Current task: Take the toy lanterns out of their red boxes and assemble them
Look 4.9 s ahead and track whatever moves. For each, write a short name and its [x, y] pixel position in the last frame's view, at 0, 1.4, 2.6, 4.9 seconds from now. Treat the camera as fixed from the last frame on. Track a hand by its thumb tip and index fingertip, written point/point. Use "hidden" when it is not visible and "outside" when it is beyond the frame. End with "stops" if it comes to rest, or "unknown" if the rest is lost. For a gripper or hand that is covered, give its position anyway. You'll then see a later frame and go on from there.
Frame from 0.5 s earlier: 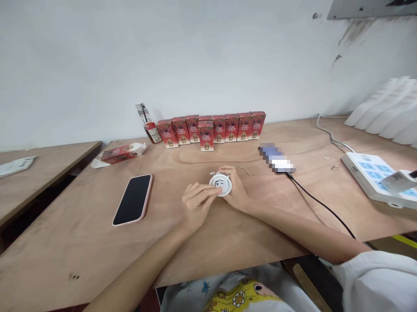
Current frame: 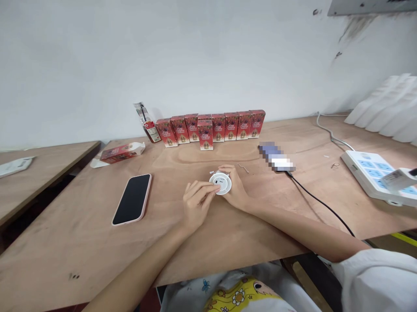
white toy lantern: [221, 183] [219, 184] [222, 180] [229, 174]
left hand: [215, 189]/[220, 189] [213, 190]/[217, 189] [217, 186]/[214, 182] [208, 173]/[210, 174]
right hand: [213, 186]/[219, 173] [212, 188]/[217, 174] [216, 185]/[221, 171] [221, 176]/[233, 161]

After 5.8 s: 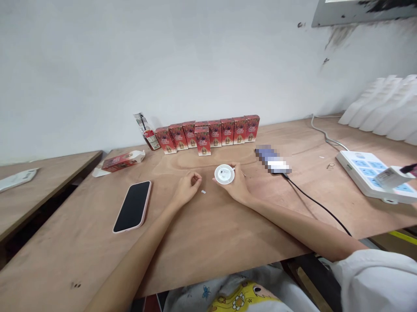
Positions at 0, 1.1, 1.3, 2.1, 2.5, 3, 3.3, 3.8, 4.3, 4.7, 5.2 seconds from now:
white toy lantern: [224, 174] [224, 175] [224, 176] [223, 178] [222, 178] [219, 182] [219, 182] stops
left hand: [201, 179]/[201, 181] [201, 192]/[200, 193] [201, 192]/[200, 193] [200, 193]/[197, 195] [199, 192]/[199, 194] [199, 192]/[199, 193] [199, 191]/[202, 191] [208, 183]/[210, 183] [212, 189]/[216, 190] stops
right hand: [215, 179]/[227, 167] [215, 180]/[227, 168] [214, 180]/[227, 168] [215, 183]/[226, 168] [215, 183]/[225, 168] [216, 185]/[222, 171] [216, 186]/[220, 172] [215, 189]/[216, 175] stops

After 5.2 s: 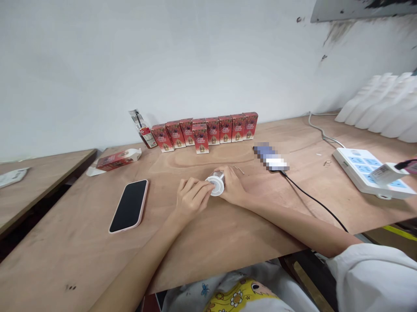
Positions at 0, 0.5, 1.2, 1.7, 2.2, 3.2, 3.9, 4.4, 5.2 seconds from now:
white toy lantern: [216, 184] [216, 184] [216, 183] [216, 183] [215, 184] [213, 184] [196, 173] [194, 173] [198, 175]
left hand: [210, 187]/[214, 188] [210, 186]/[213, 189] [211, 187]/[213, 187] [212, 187]/[212, 190] [213, 185]/[214, 184] [219, 191]/[214, 177] [183, 172]/[186, 174] [181, 172]/[185, 173] [185, 172]/[186, 175]
right hand: [211, 188]/[215, 174] [211, 188]/[214, 174] [211, 186]/[214, 175] [211, 187]/[214, 175] [211, 187]/[213, 174] [214, 186]/[212, 174] [232, 174]/[223, 172] [223, 177]/[222, 177] [207, 191]/[214, 176]

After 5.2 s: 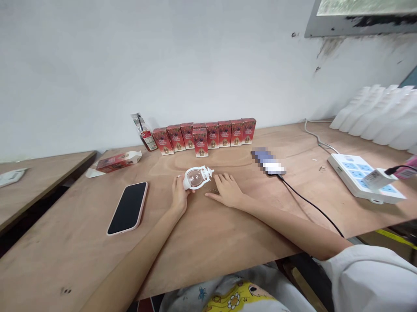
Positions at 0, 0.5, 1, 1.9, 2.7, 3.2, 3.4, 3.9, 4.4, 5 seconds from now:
right hand: [206, 194]/[213, 179] [217, 182]/[218, 167] [214, 190]/[206, 184] [217, 183]/[219, 164] [213, 190]/[213, 172] [212, 191]/[212, 173] stops

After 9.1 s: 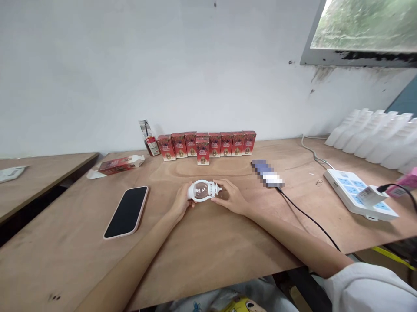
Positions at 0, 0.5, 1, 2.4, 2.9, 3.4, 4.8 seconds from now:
white toy lantern: [203, 190] [203, 189] [204, 189] [203, 189] [201, 189] [201, 188] [218, 179]
left hand: [194, 181]/[197, 188] [193, 180]/[199, 187] [193, 180]/[197, 187] [192, 180]/[198, 186] [190, 179]/[195, 186] [189, 179]/[194, 187] [221, 192]/[215, 185]
right hand: [213, 199]/[212, 182] [214, 198]/[213, 180] [216, 197]/[215, 178] [215, 198]/[213, 180] [214, 200]/[211, 181] [215, 198]/[211, 181] [218, 187]/[219, 176]

